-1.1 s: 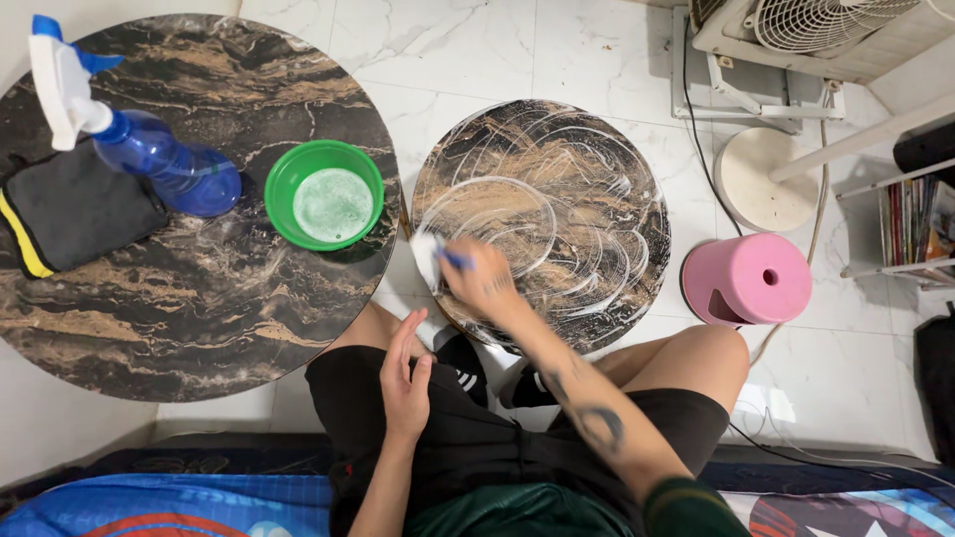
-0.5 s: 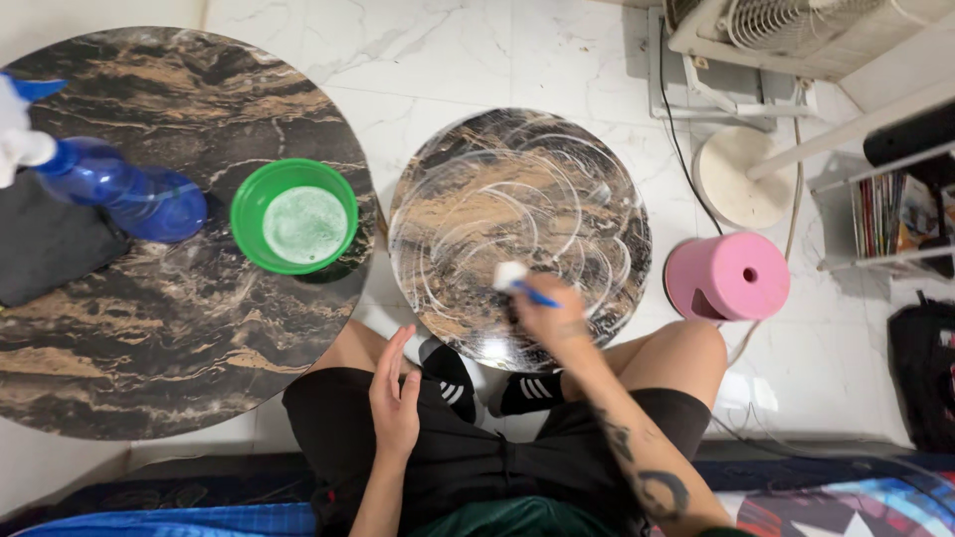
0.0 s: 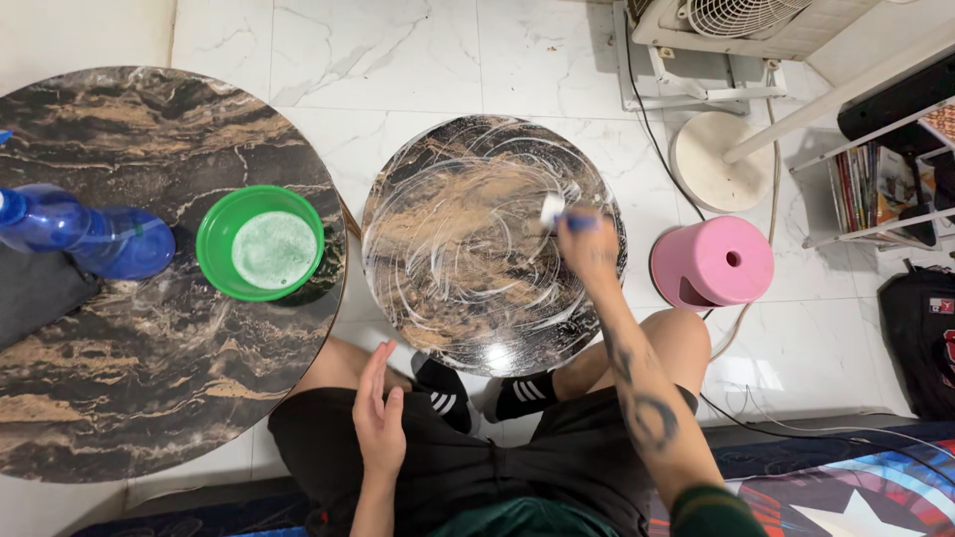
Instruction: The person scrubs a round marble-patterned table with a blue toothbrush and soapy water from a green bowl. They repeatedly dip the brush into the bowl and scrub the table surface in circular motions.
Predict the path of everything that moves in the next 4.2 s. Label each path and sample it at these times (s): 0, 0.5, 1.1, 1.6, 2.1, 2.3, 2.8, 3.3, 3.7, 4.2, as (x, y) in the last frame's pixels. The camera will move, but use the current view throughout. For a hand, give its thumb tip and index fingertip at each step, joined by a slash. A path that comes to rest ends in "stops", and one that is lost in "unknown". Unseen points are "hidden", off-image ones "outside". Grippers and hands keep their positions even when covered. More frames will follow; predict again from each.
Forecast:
blue scrub brush with white bristles: (567, 218) (591, 195) (570, 242) (598, 312) (630, 206) (620, 292) (592, 272) (535, 280) (471, 345) (526, 308)
left hand: (399, 386)/(382, 347) (399, 381)/(383, 342) (400, 386)/(384, 346) (413, 385)/(399, 344) (420, 384)/(408, 342) (416, 380)/(403, 340) (416, 388)/(402, 346) (418, 392)/(403, 350) (420, 393)/(407, 351) (410, 400)/(394, 362)
right hand: (556, 220)/(558, 220) (583, 194)/(588, 194) (570, 245)/(570, 244) (596, 311)/(598, 309) (625, 213)/(629, 215) (614, 295)/(619, 291) (581, 274)/(587, 279) (532, 286)/(535, 286) (479, 342)/(484, 338) (528, 313)/(524, 312)

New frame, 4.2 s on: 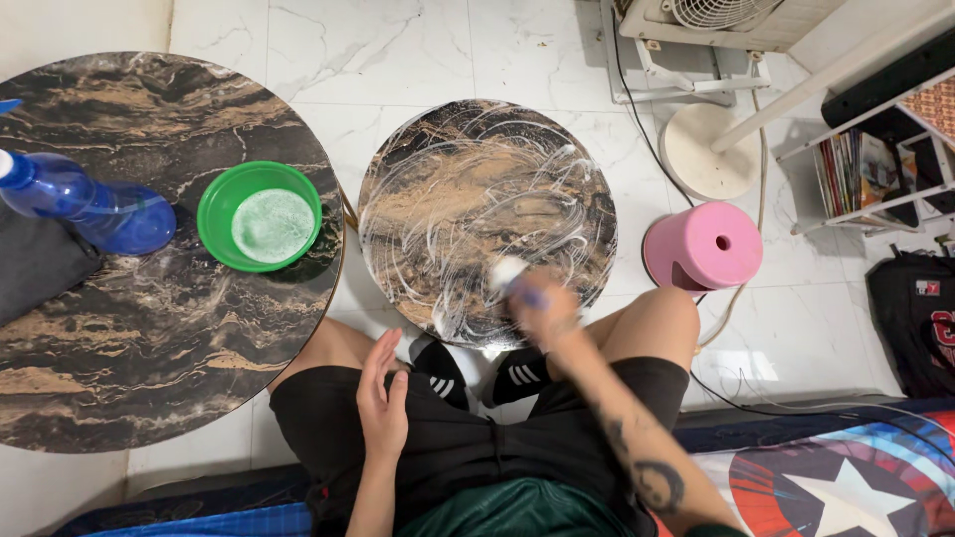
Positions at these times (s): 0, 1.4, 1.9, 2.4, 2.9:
blue scrub brush with white bristles: (518, 285) (532, 132) (468, 110) (398, 193) (436, 187)
right hand: (519, 289)/(516, 289) (518, 134)/(519, 138) (454, 119)/(455, 125) (398, 183)/(401, 188) (424, 202)/(426, 205)

